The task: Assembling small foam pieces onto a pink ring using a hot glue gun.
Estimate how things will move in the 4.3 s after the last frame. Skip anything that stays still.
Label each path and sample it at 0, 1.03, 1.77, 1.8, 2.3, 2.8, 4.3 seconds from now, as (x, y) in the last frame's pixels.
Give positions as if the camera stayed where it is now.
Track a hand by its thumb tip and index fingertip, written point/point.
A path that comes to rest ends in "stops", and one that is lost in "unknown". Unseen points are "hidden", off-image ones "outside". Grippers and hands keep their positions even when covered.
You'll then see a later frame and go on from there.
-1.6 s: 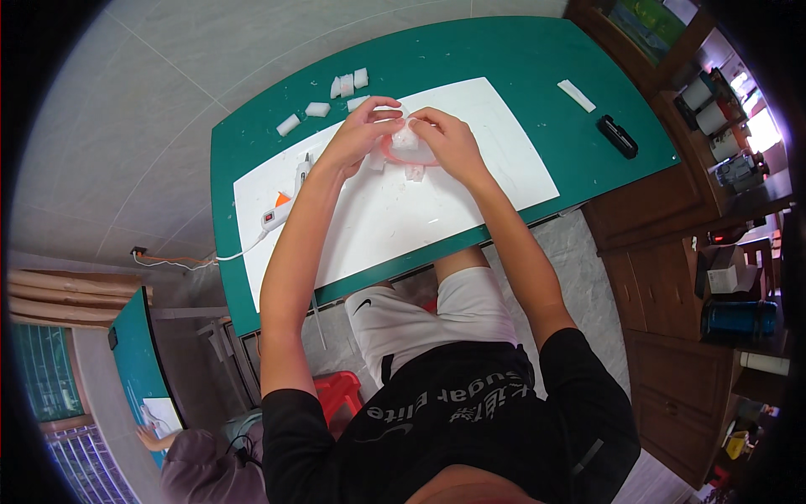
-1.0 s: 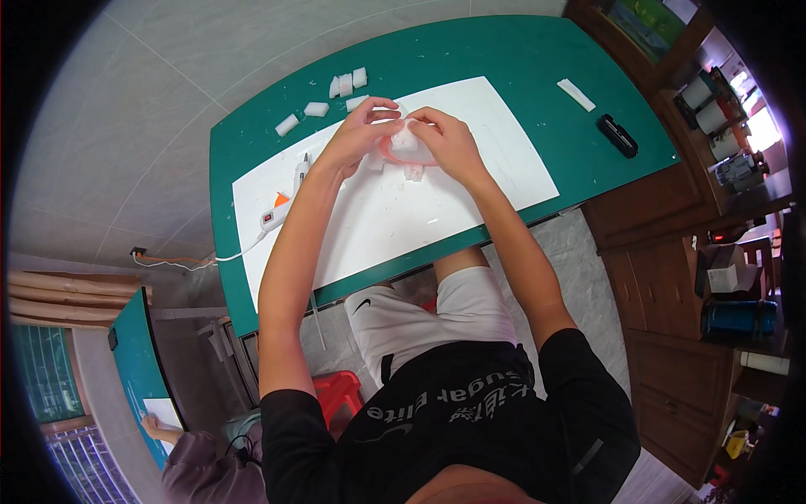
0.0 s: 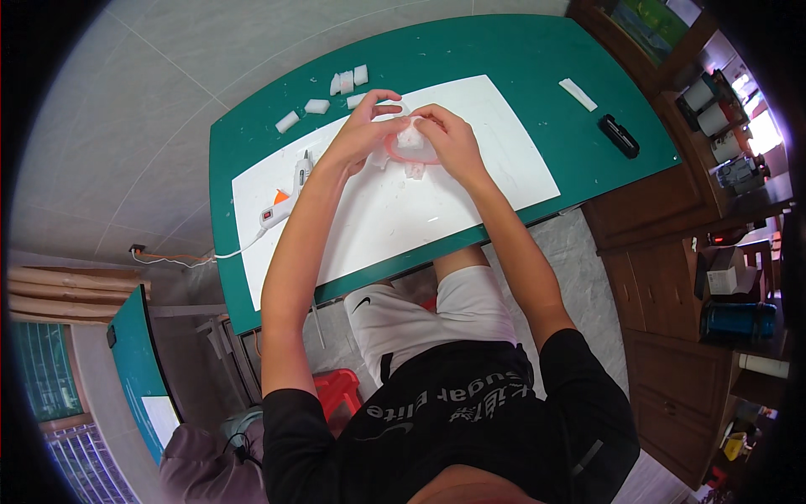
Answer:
pink ring with white foam pieces attached: (412, 144) (412, 145) (410, 142) (411, 142) (409, 152) (414, 143) (526, 155)
left hand: (409, 119)/(399, 98) (409, 120)/(401, 105) (394, 108)/(395, 108) (392, 108)/(393, 109) (381, 125)/(386, 127) (370, 118)/(380, 125) (470, 167)/(479, 165)
right hand: (418, 123)/(413, 117) (416, 121)/(411, 117) (436, 91)/(420, 97) (442, 89)/(423, 95) (434, 130)/(424, 117) (443, 119)/(427, 122) (580, 156)/(535, 137)

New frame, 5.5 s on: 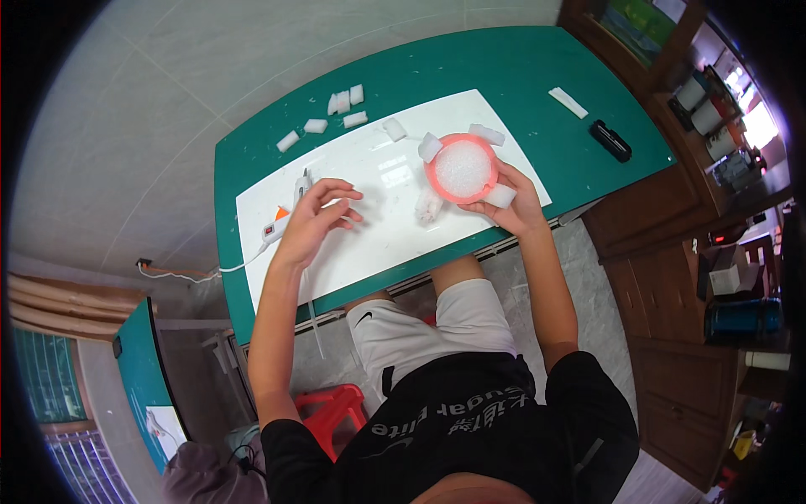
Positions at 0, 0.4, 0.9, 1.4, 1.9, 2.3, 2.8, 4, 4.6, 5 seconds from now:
pink ring with white foam pieces attached: (462, 169) (435, 166) (422, 168) (417, 169) (411, 167) (411, 175) (419, 175) stops
white hot glue gun with orange trigger: (297, 202) (297, 202) (300, 215) (301, 213) (291, 230) (320, 232) (334, 217) (339, 208) (326, 208) (312, 202)
left hand: (345, 201)/(350, 189) (274, 235)/(272, 219) (286, 241)/(290, 210) (286, 234)/(289, 211) (291, 256)/(289, 232) (319, 254)/(316, 238) (334, 238)/(335, 226) (334, 227)/(334, 226) (323, 229)/(328, 221) (313, 224)/(318, 212)
right hand: (498, 158)/(468, 154) (469, 153)/(438, 156) (458, 158)/(421, 161) (453, 161)/(418, 163) (447, 162)/(415, 160) (443, 165)/(421, 164) (448, 164)/(433, 165) stops

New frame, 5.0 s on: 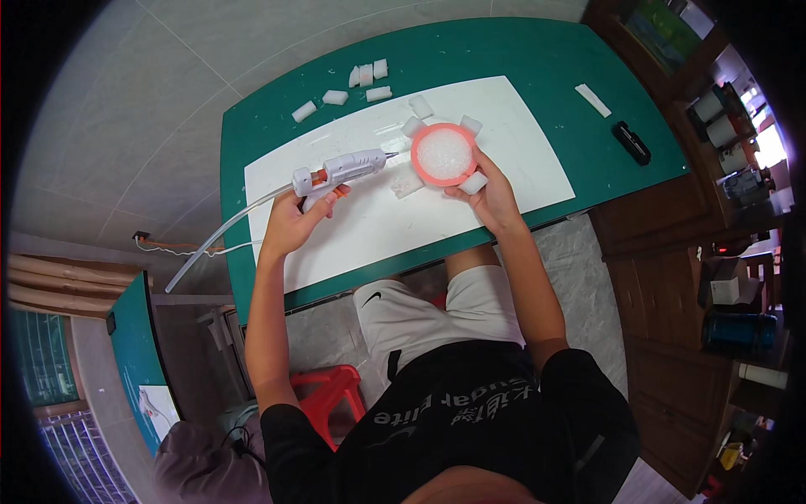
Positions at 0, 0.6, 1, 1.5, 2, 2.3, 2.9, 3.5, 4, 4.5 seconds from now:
white hot glue gun with orange trigger: (335, 173) (326, 168) (316, 179) (308, 188) stops
left hand: (332, 196)/(337, 184) (321, 192)/(329, 178) (309, 206)/(305, 180) (294, 215)/(293, 190) (395, 204)/(382, 178) (400, 198)/(391, 178) (408, 191)/(404, 168) stops

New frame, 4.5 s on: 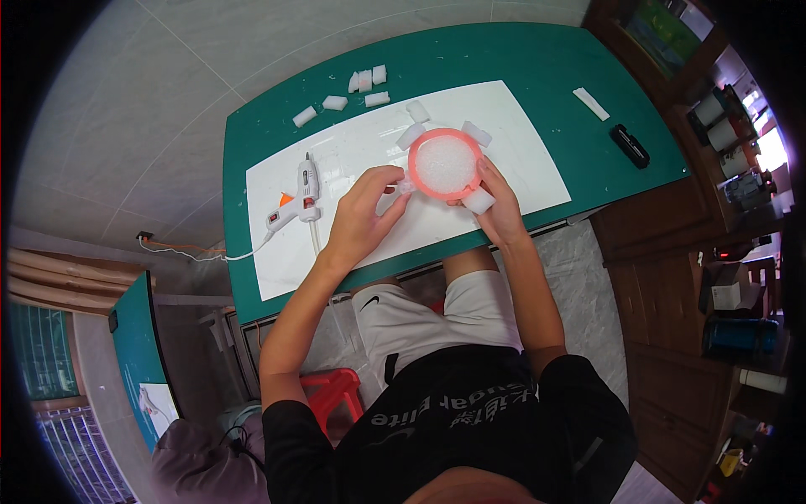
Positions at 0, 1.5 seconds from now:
left hand: (405, 196)/(403, 172) (393, 196)/(390, 187)

